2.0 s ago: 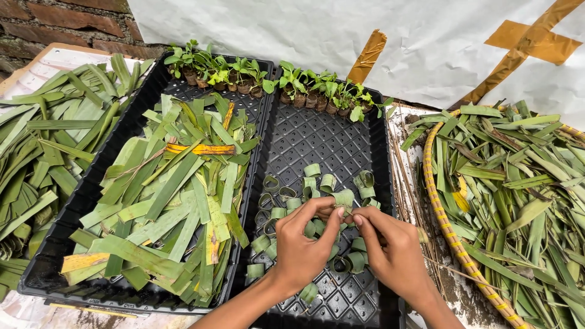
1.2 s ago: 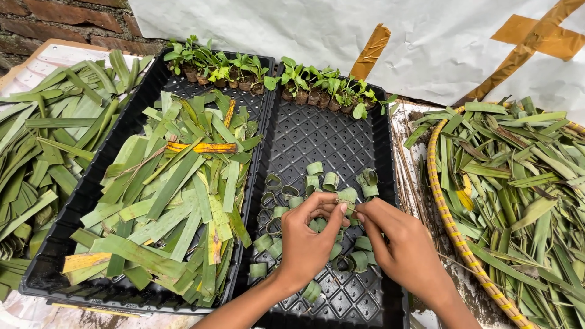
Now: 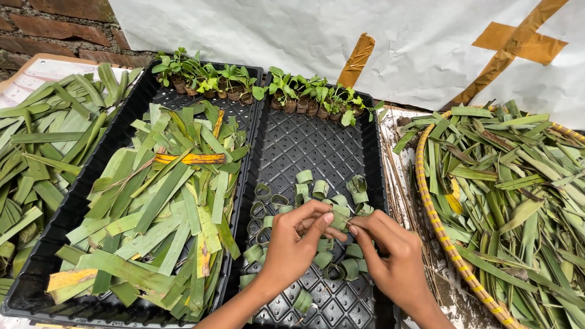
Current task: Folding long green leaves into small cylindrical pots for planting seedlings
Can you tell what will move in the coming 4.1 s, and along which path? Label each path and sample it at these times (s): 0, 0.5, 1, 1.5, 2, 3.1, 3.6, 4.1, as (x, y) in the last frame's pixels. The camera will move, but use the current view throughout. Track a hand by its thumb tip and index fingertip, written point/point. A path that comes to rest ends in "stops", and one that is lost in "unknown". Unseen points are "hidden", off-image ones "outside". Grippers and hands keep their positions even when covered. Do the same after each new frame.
rolled green leaf ring: (339, 217) (337, 227) (334, 230) (333, 229) (333, 226) (341, 223) (333, 224) (334, 211)
thin brown stick: (428, 260) hidden hidden hidden hidden hidden hidden (444, 262)
left hand: (334, 216)/(336, 223) (334, 220)/(334, 234) (333, 224)/(335, 233) (326, 224)/(336, 224) (327, 219)/(329, 231) (344, 230)/(339, 230) (339, 231)/(331, 242) (339, 221)/(333, 218)
right hand: (353, 229)/(348, 227) (352, 238)/(342, 238) (344, 238)/(338, 242) (343, 235)/(338, 243) (346, 234)/(337, 232) (353, 230)/(348, 237) (344, 230)/(339, 237) (363, 233)/(361, 239)

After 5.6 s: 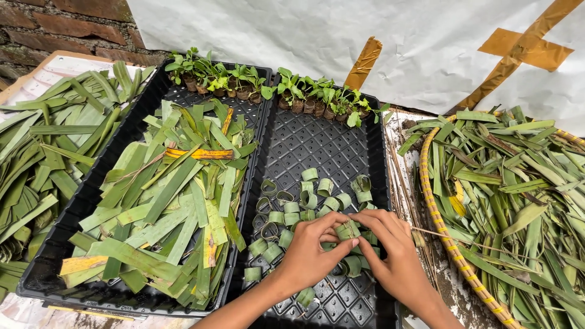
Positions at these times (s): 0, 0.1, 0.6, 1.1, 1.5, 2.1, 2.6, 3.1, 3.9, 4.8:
short green leaf strip: (136, 213) (136, 213) (136, 213) (136, 213) (136, 213) (136, 213) (138, 212) (176, 218) (263, 233) (331, 250)
thin brown stick: (434, 234) (435, 235) (436, 235) (430, 231) (420, 230) (378, 233) (378, 227) (375, 225) (390, 225) (442, 246)
left hand: (356, 241)/(357, 223) (356, 242)/(358, 223) (356, 244)/(355, 226) (330, 253)/(349, 230) (338, 242)/(338, 231) (187, 231)/(187, 209) (182, 233)/(174, 220) (140, 227)/(140, 231) (271, 252)/(268, 248) (336, 238)/(339, 249)
right hand: (357, 238)/(350, 219) (358, 239)/(351, 220) (361, 247)/(358, 225) (355, 249)/(359, 245) (338, 236)/(338, 224) (214, 236)/(201, 217) (211, 236)/(210, 225) (218, 235)/(210, 224) (291, 205)/(294, 194) (354, 233)/(353, 213)

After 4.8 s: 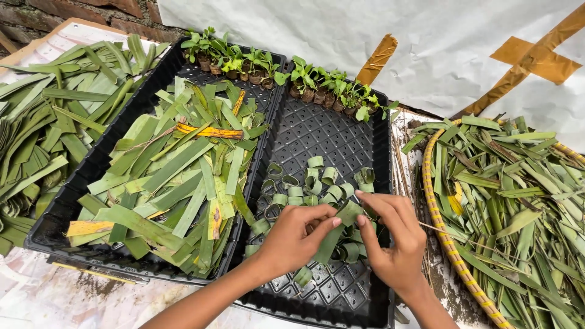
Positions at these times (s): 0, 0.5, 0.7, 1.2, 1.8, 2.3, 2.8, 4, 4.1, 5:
short green leaf strip: (338, 228) (335, 205) (335, 203) (340, 206) (352, 197) (353, 198) (353, 198) (343, 199) (341, 195) (340, 204)
thin brown stick: (443, 233) (427, 221) (423, 219) (423, 220) (427, 223) (430, 225) (430, 225) (428, 235) (425, 232) (417, 266)
left hand: (341, 221)/(342, 232) (325, 198)/(341, 196) (328, 205)/(342, 195) (334, 205)/(347, 198) (334, 205)/(345, 201) (347, 214)/(348, 198) (348, 214)/(347, 206) (338, 206)/(341, 198) (336, 201)/(339, 196) (336, 213)/(342, 211)
right hand: (359, 216)/(359, 197) (336, 217)/(335, 202) (337, 218)/(337, 202) (342, 215)/(351, 210) (353, 211)/(352, 211) (356, 211)/(357, 210) (355, 211)/(357, 215) (352, 214)/(352, 215) (355, 210)/(350, 211) (346, 216)/(346, 233)

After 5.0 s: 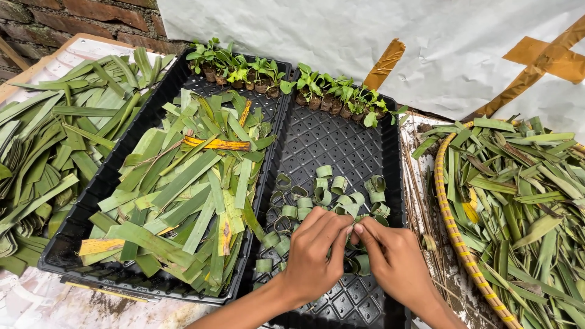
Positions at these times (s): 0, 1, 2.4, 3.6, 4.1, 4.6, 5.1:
thin brown stick: (434, 281) (436, 267) (429, 271) (431, 268) (430, 270) (440, 270) (450, 269)
left hand: (348, 227)/(354, 226) (345, 214)/(349, 220) (342, 219)/(350, 221) (352, 224)/(357, 221) (348, 223)/(348, 224) (340, 224)/(340, 231) (348, 216)/(353, 225)
right hand: (357, 229)/(357, 246) (358, 226)/(356, 230) (358, 228)/(351, 229) (359, 225)/(353, 228) (356, 228)/(348, 228) (346, 225)/(348, 234) (371, 233)/(367, 225)

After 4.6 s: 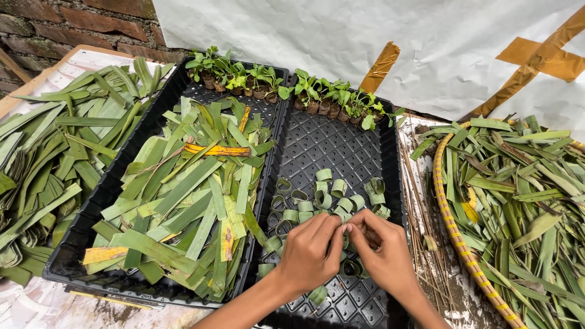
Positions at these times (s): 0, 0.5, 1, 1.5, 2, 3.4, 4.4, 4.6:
long dark green leaf strip: (187, 184) (187, 184) (187, 184) (187, 184) (187, 184) (185, 176) (342, 258) (362, 253)
thin brown stick: (441, 269) (451, 269) (448, 272) (445, 274) (436, 241) (371, 253) (447, 241) (456, 241)
left hand: (341, 226)/(341, 233) (348, 219)/(353, 227) (333, 215)/(341, 211) (318, 203)/(328, 208) (314, 210)/(318, 217) (176, 194)/(171, 194) (356, 249)/(355, 257) (372, 242)/(370, 257)
right hand: (347, 227)/(349, 236) (371, 235)/(368, 227) (369, 228)/(372, 234) (355, 261)/(368, 267) (384, 253)/(381, 251) (245, 241)/(244, 242) (380, 225)/(377, 220) (378, 234)/(377, 228)

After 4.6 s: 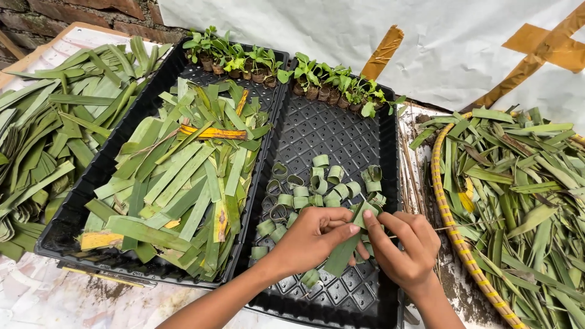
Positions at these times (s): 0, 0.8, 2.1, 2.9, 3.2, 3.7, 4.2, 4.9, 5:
long dark green leaf strip: (350, 238) (345, 217) (349, 212) (364, 214) (356, 207) (336, 189) (346, 191) stops
thin brown stick: (445, 228) (439, 231) (433, 229) (434, 230) (432, 230) (435, 231) (440, 261) (424, 266) (424, 266)
left hand: (362, 228)/(359, 243) (348, 212)/(350, 226) (345, 216)/(357, 178) (361, 224)/(360, 215) (352, 212)/(353, 211) (336, 192)/(336, 189) (342, 200)/(344, 200) (342, 207)/(344, 204) (343, 208)/(343, 203)
right hand: (368, 221)/(368, 214) (361, 211)/(361, 194) (350, 223)/(355, 224) (366, 217)/(371, 227) (360, 215)/(362, 220) (373, 252)/(382, 244) (373, 225)/(368, 221) (359, 217)/(352, 212) (359, 217)/(354, 213)

